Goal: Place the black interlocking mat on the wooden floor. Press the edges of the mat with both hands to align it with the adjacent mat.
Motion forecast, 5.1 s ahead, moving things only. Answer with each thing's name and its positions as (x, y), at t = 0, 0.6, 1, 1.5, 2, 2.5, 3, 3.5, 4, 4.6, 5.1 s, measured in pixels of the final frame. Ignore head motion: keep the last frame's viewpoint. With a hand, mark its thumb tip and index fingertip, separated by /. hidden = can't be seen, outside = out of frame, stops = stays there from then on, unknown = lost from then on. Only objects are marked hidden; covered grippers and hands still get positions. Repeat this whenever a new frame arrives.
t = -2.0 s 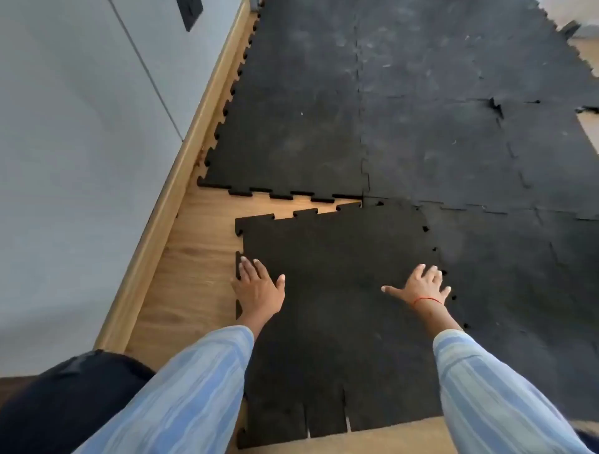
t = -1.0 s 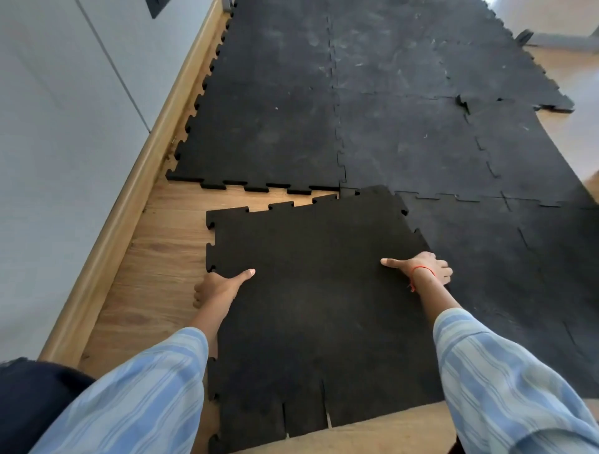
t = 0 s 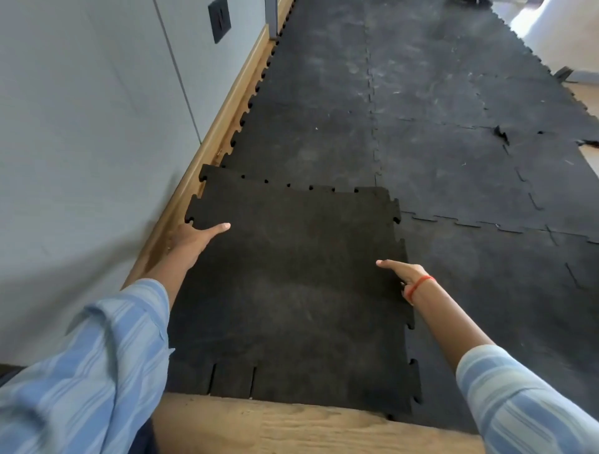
black interlocking mat tile: (292, 276) (283, 283) (282, 279) (287, 277) (293, 275) (293, 268) (289, 266) (287, 268) (283, 259) stops
left hand: (230, 225)/(187, 221) (254, 310)/(246, 254) (259, 307)/(248, 255) (261, 307)/(257, 248) (262, 300)/(258, 246) (282, 251)/(255, 222) (259, 228)/(211, 208) (256, 226)/(217, 201) (261, 229)/(246, 191) (267, 231)/(267, 194) (265, 231)/(267, 194)
right hand: (373, 264)/(389, 271) (325, 308)/(353, 288) (338, 333)/(358, 281) (338, 289)/(360, 275) (313, 280)/(341, 240) (326, 241)/(367, 220) (330, 244)/(378, 229) (326, 247)/(373, 235) (295, 252)/(312, 211) (291, 237)/(291, 193) (293, 236)/(285, 192)

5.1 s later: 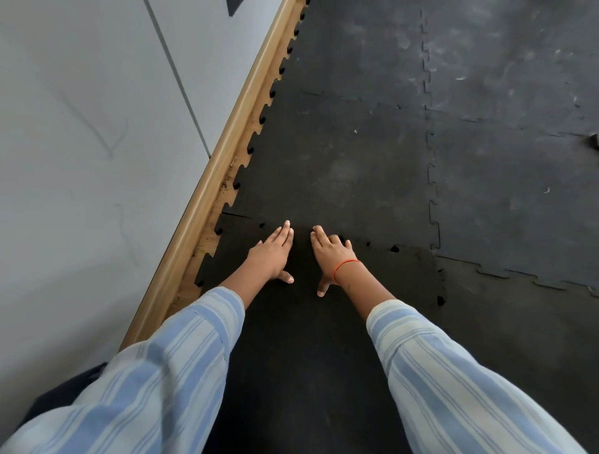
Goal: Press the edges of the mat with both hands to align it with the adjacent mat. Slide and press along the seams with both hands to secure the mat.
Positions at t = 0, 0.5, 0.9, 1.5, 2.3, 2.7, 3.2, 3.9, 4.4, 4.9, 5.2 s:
left hand: (288, 279)/(290, 228) (288, 278)/(291, 228) (327, 287)/(329, 239) (326, 292)/(333, 246) (365, 298)/(367, 253) (403, 295)/(420, 275) (424, 306)/(433, 276) (435, 335)/(430, 284) (449, 416)/(435, 321) stops
right hand: (323, 294)/(314, 230) (320, 292)/(313, 230) (333, 297)/(356, 235) (330, 309)/(351, 248) (377, 300)/(412, 253) (412, 316)/(436, 295) (433, 318)/(445, 299) (443, 358)/(468, 343) (452, 443)/(481, 427) (446, 434)/(461, 408) (441, 438)/(456, 411)

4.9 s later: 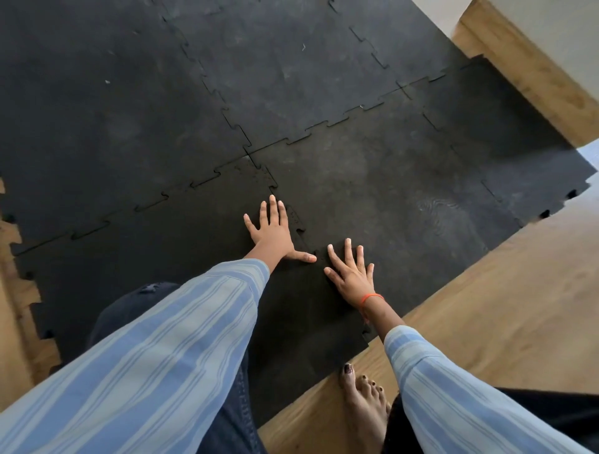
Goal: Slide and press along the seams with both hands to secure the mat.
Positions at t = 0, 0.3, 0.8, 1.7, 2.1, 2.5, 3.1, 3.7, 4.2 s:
left hand: (317, 258)/(276, 202) (316, 257)/(276, 202) (321, 268)/(279, 208) (349, 307)/(319, 235) (337, 272)/(304, 218) (316, 250)/(286, 208) (266, 208)/(260, 183) (224, 206)/(210, 185) (178, 225)/(154, 202)
right hand: (326, 268)/(328, 245) (324, 273)/(325, 249) (351, 273)/(361, 251) (362, 326)/(381, 300) (348, 309)/(361, 285) (324, 290)/(326, 263) (287, 238)/(289, 213) (252, 207)/(252, 183) (216, 196)/(212, 174)

